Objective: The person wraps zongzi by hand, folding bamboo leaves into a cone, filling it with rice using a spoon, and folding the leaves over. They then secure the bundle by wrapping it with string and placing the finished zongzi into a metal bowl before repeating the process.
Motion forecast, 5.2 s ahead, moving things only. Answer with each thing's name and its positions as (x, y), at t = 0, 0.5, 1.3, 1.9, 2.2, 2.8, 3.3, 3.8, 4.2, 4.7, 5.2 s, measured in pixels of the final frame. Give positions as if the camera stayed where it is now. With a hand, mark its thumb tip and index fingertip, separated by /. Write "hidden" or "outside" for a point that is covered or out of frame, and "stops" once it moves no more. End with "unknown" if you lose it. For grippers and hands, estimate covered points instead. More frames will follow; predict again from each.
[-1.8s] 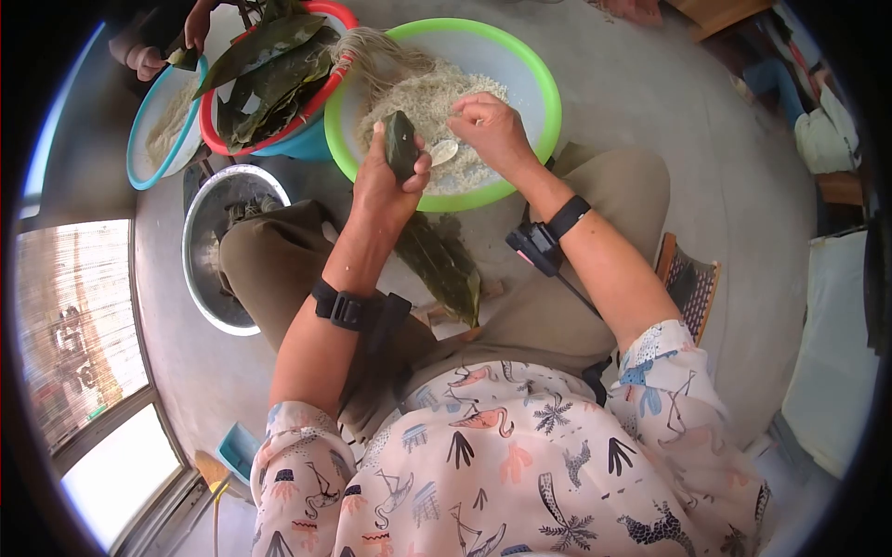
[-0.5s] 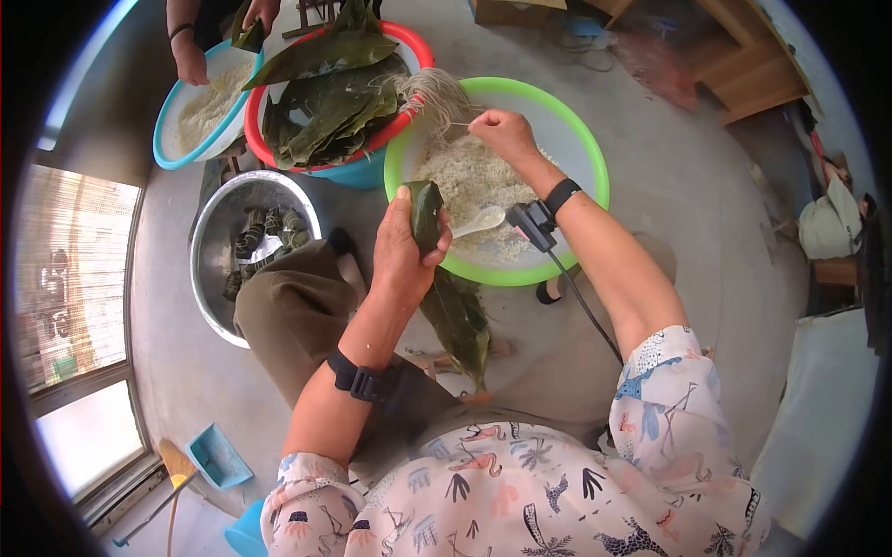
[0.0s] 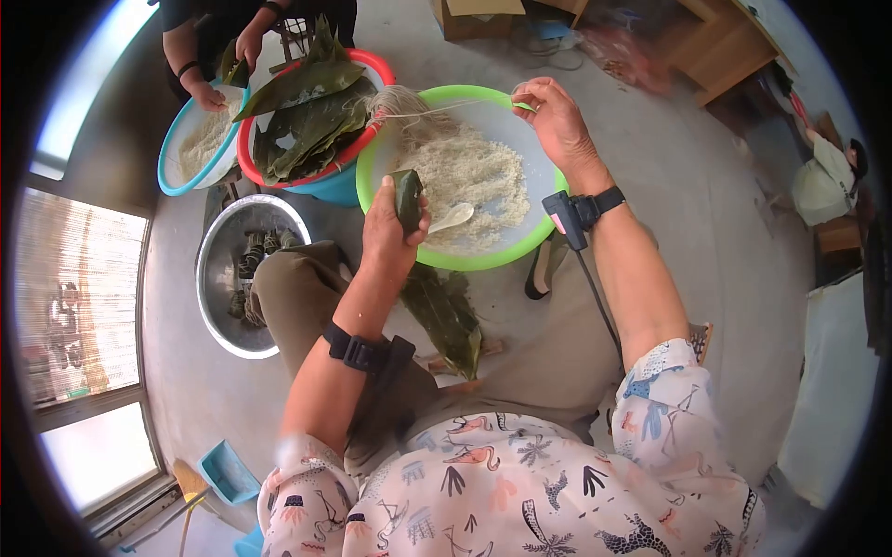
green leaf-wrapped zongzi: (407, 199) (460, 172) (453, 173) (500, 206) (457, 172) (445, 163) (460, 149) (465, 147) (461, 148) (448, 166) (490, 177)
single strand of string: (467, 104) (502, 132) (475, 176) (502, 202) (458, 167) (441, 159) (461, 141) (467, 138) (464, 140) (463, 161) (489, 176)
left hand: (387, 177)/(411, 187) (447, 140)/(470, 157) (440, 146)/(456, 172) (492, 185)/(480, 200) (443, 156)/(463, 165) (422, 151)/(440, 167) (456, 156)/(462, 153) (460, 160)/(467, 153) (447, 155)/(460, 152) (440, 172)/(439, 166) (474, 190)/(482, 177)
right hand: (538, 85)/(529, 87) (529, 137)/(524, 140) (502, 187)/(502, 184) (494, 170)/(499, 171) (468, 155)/(470, 164) (449, 169)/(455, 176) (472, 148)/(470, 162) (477, 148)/(474, 161) (477, 146)/(478, 165) (493, 174)/(492, 172) (484, 153)/(480, 160)

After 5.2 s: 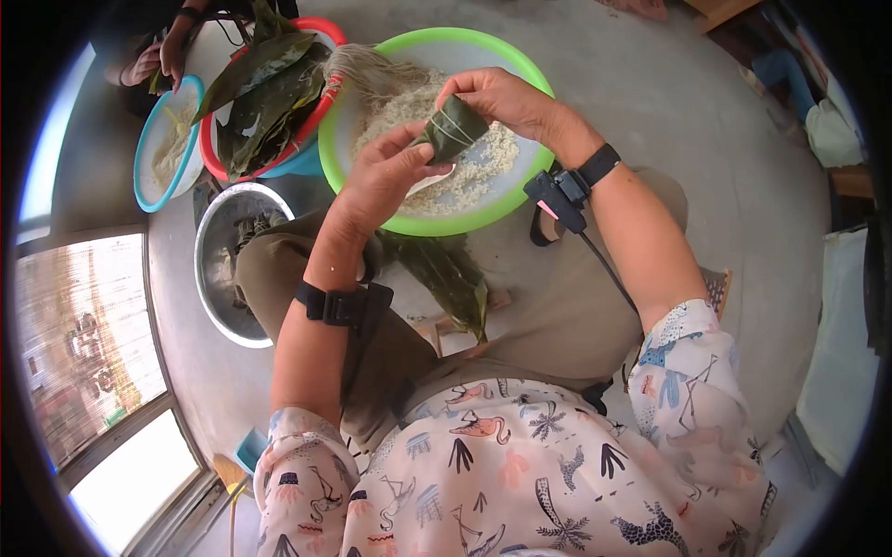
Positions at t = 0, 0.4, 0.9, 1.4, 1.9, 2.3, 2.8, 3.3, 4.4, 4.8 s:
green leaf-wrapped zongzi: (453, 130) (399, 102) (409, 106) (400, 115) (454, 153) (413, 101) (405, 138) (458, 137) (436, 212) (431, 219)
single strand of string: (453, 128) (403, 96) (409, 96) (407, 106) (457, 152) (415, 99) (414, 136) (454, 138) hidden hidden
left hand: (433, 149)/(445, 131) (382, 120)/(397, 110) (385, 122)/(402, 115) (377, 125)/(386, 122) (439, 166)/(436, 142) (388, 123)/(400, 112) (403, 150)/(390, 127) (432, 160)/(430, 140) (442, 225)/(432, 203) (445, 226)/(424, 209)
right hand: (441, 102)/(439, 111) (423, 109)/(422, 114) (426, 102)/(430, 118) (452, 121)/(451, 120) (448, 130)/(450, 126) (431, 119)/(432, 126) (437, 141)/(441, 139) (436, 113)/(438, 121) (442, 206)/(450, 215) (418, 204)/(425, 213)

